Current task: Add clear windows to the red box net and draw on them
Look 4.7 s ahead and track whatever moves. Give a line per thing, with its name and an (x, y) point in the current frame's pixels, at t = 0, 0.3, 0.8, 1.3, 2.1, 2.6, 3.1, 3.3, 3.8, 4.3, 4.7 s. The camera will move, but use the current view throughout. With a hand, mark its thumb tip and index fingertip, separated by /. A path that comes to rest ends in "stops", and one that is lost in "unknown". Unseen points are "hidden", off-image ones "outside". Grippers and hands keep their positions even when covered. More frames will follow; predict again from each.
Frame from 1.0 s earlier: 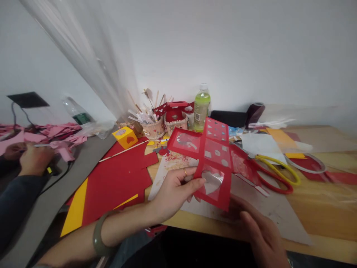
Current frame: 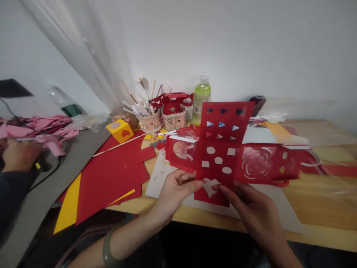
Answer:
red box net with cut-out windows: (231, 158) (221, 157) (202, 168) (203, 167) (199, 164) (214, 160) (211, 161) stops
white marker with yellow and red tips: hidden hidden hidden hidden hidden hidden hidden hidden hidden (213, 123) outside
left hand: (205, 179)/(198, 180) (206, 181)/(202, 182) (191, 188)/(194, 191) (162, 169)/(159, 157) (154, 114)/(154, 107) (194, 164)/(202, 161) (172, 142)/(177, 140) (154, 118)/(159, 115) (151, 105)/(152, 96) (179, 118)/(177, 115) (249, 246)/(229, 225)
right hand: (220, 188)/(219, 192) (218, 188)/(216, 184) (222, 186)/(221, 179) (250, 164)/(251, 163) (215, 174)/(214, 181) (218, 163)/(215, 163) unknown

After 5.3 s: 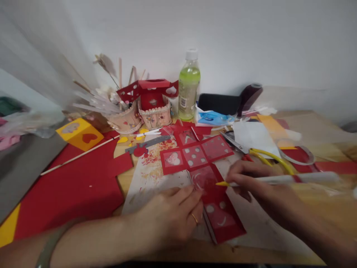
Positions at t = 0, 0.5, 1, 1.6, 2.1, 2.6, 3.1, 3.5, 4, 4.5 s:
white marker with yellow and red tips: (279, 179) (244, 185) stops
left hand: (200, 216)/(199, 206) (200, 210)/(204, 204) (198, 210)/(203, 202) (199, 209)/(204, 201) (196, 209)/(203, 202) stops
right hand: (228, 176)/(237, 191) (213, 175)/(221, 182) (213, 176)/(222, 186) (216, 176)/(222, 185) (216, 177)/(222, 185) (215, 176)/(222, 185) (217, 175)/(226, 184) (218, 175)/(228, 185) stops

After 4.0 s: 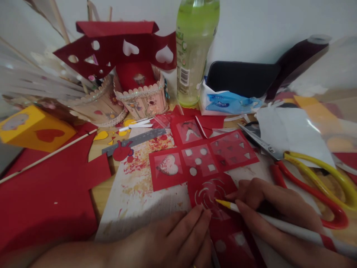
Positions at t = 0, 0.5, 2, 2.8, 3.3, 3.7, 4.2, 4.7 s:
white marker with yellow and red tips: (291, 229) (291, 229) (264, 218) (259, 219) (260, 219) (266, 217) (270, 214) (276, 214)
left hand: (198, 249)/(208, 233) (198, 251)/(209, 236) (203, 253)/(213, 231) (201, 253)/(213, 231) (202, 256)/(213, 234) (202, 255)/(213, 233) (203, 254)/(212, 233) (199, 252)/(211, 234)
right hand: (235, 200)/(252, 219) (235, 202)/(254, 220) (217, 194)/(230, 208) (218, 193)/(231, 208) (218, 194)/(232, 210) (225, 190)/(236, 207) (228, 187)/(241, 205) (229, 188)/(242, 203)

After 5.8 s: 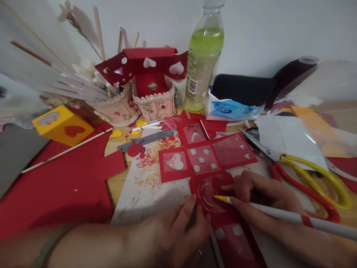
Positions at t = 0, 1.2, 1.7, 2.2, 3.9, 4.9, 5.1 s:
white marker with yellow and red tips: (284, 216) (268, 222) (269, 222) (286, 199) outside (274, 206) (273, 206)
left hand: (206, 241)/(210, 219) (207, 247)/(209, 220) (206, 246)/(210, 219) (210, 243)/(213, 224) (193, 213)/(185, 201) (196, 209)/(193, 207) (196, 210)/(193, 208)
right hand: (228, 196)/(247, 207) (217, 207)/(236, 221) (220, 207)/(242, 222) (237, 184)/(256, 205) (272, 198)/(260, 200) (225, 189)/(240, 204) (226, 190)/(241, 204)

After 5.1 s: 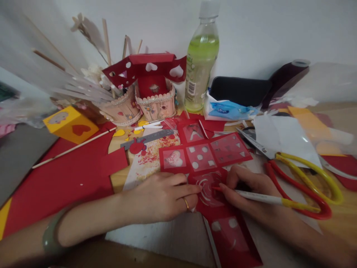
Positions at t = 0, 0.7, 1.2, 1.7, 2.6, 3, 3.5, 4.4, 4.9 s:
white marker with yellow and red tips: (265, 198) (267, 200) (267, 202) (272, 195) (276, 194) (267, 195) (267, 194) (274, 198) (278, 195)
right hand: (222, 184)/(236, 198) (221, 185)/(237, 198) (222, 188)/(237, 201) (223, 183)/(239, 196) (226, 178)/(244, 187) (223, 182)/(238, 193) (224, 181)/(238, 191) (226, 182)/(244, 194) (226, 182)/(247, 193)

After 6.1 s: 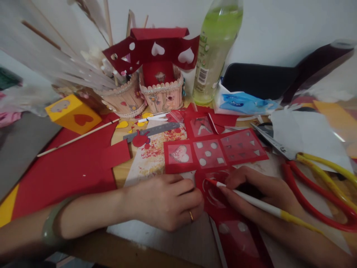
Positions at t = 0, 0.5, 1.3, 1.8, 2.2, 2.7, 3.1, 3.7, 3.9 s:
white marker with yellow and red tips: (262, 206) (260, 212) (263, 211) (331, 177) (308, 197) (300, 196) (312, 205) (305, 210) (303, 209)
left hand: (199, 208)/(199, 202) (200, 208)/(199, 203) (199, 209)/(198, 203) (196, 194)/(198, 185) (197, 193)/(198, 181) (197, 194)/(199, 183) stops
right hand: (221, 187)/(230, 199) (220, 198)/(229, 209) (218, 194)/(228, 204) (278, 153)/(295, 177) (253, 176)/(275, 187) (252, 180)/(274, 192) (257, 191)/(286, 203) (251, 197)/(280, 209) (252, 197)/(282, 209)

